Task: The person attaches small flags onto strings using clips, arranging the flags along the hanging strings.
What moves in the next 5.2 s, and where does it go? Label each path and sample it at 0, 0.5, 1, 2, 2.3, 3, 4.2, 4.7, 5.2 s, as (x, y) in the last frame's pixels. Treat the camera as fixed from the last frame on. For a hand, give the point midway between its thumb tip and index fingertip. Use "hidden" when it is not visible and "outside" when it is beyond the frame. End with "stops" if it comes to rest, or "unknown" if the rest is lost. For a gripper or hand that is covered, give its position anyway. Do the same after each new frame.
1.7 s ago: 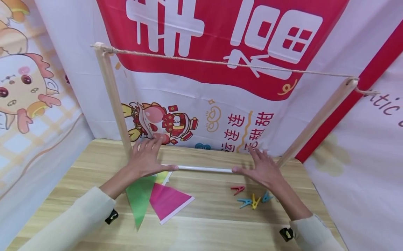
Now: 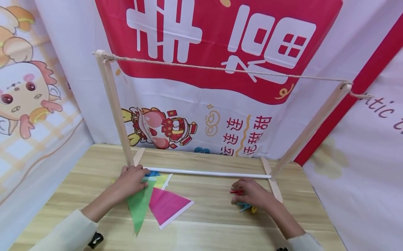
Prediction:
green triangular flag: (139, 202) (138, 203) (138, 203) (140, 198) (141, 196) (143, 195) (149, 190) (151, 179) (159, 164)
red clothes clip: (237, 192) (236, 192) (236, 192) (233, 191) (234, 191) (233, 188) (239, 180) (239, 175) (240, 164)
left hand: (148, 178) (143, 181) (143, 184) (141, 178) (139, 177) (143, 174) (140, 167) (139, 159) (142, 145)
right hand: (228, 194) (228, 195) (227, 196) (226, 195) (226, 195) (226, 191) (230, 181) (230, 176) (230, 166)

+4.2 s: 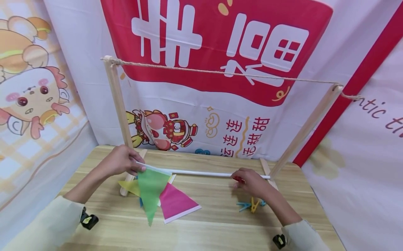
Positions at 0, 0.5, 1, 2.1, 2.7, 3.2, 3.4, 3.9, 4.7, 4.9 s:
green triangular flag: (152, 188) (154, 177) (161, 163) (168, 137) (176, 126) (174, 119) (172, 116) (171, 110) (166, 100) (164, 97)
red clothes clip: (238, 179) (238, 174) (239, 163) (233, 130) (229, 117) (226, 110) (224, 108) (218, 102) (207, 94) (203, 92)
left hand: (143, 167) (142, 158) (144, 146) (147, 119) (151, 109) (148, 101) (146, 98) (146, 92) (141, 80) (139, 77)
right hand: (229, 181) (229, 176) (230, 166) (223, 135) (219, 122) (215, 115) (213, 112) (207, 107) (197, 100) (193, 97)

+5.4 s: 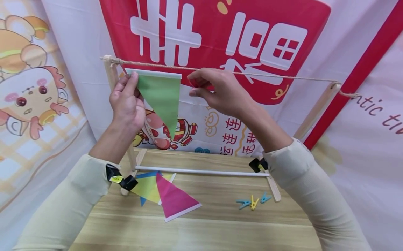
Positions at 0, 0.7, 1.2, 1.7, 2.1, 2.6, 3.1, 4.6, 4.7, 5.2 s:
red clothes clip: (196, 82) (189, 65) (184, 52) (175, 46) (167, 51) (165, 58) (160, 62) stops
right hand: (186, 88) (181, 68) (177, 51) (167, 43) (160, 41) (158, 43) (153, 48) (154, 54) (156, 54) (165, 49)

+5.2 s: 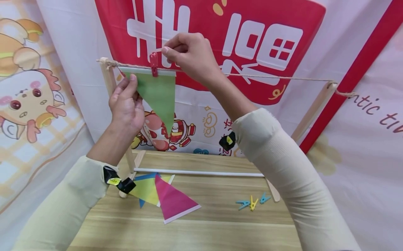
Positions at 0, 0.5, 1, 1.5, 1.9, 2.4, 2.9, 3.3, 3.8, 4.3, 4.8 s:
left hand: (132, 72) (132, 74) (133, 79) (136, 85) (139, 89) (142, 92) (142, 97) (143, 101) (145, 105) (147, 109) (147, 113)
right hand: (161, 50) (161, 53) (162, 61) (166, 71) (170, 76) (175, 85) (181, 93) (187, 100) (192, 109) (197, 115) (201, 120)

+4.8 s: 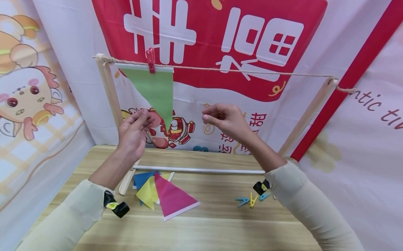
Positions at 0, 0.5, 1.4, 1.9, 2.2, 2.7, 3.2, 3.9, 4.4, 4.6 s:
left hand: (145, 110) (147, 115) (156, 130) (161, 135) (163, 138) (164, 142) (166, 150) (169, 159) (172, 170) (172, 171)
right hand: (199, 117) (204, 122) (211, 133) (214, 137) (216, 139) (219, 142) (222, 148) (225, 156) (226, 164) (227, 166)

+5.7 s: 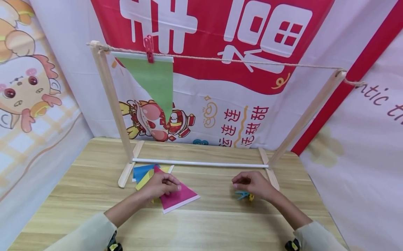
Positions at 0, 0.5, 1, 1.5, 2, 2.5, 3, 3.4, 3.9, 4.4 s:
pink triangular flag: (177, 196) (177, 196) (179, 192) (180, 192) (179, 191) (178, 190) (177, 189) (178, 187) (184, 189) (186, 183)
blue clothes clip: (242, 195) (242, 195) (242, 193) (243, 195) (243, 195) (241, 194) (241, 194) (241, 193) (241, 192) (239, 185)
left hand: (177, 185) (176, 194) (173, 204) (174, 207) (173, 208) (172, 208) (169, 207) (168, 203) (173, 195) (174, 183)
right hand: (230, 183) (232, 190) (233, 194) (234, 196) (233, 196) (233, 196) (232, 196) (232, 195) (230, 193) (230, 185)

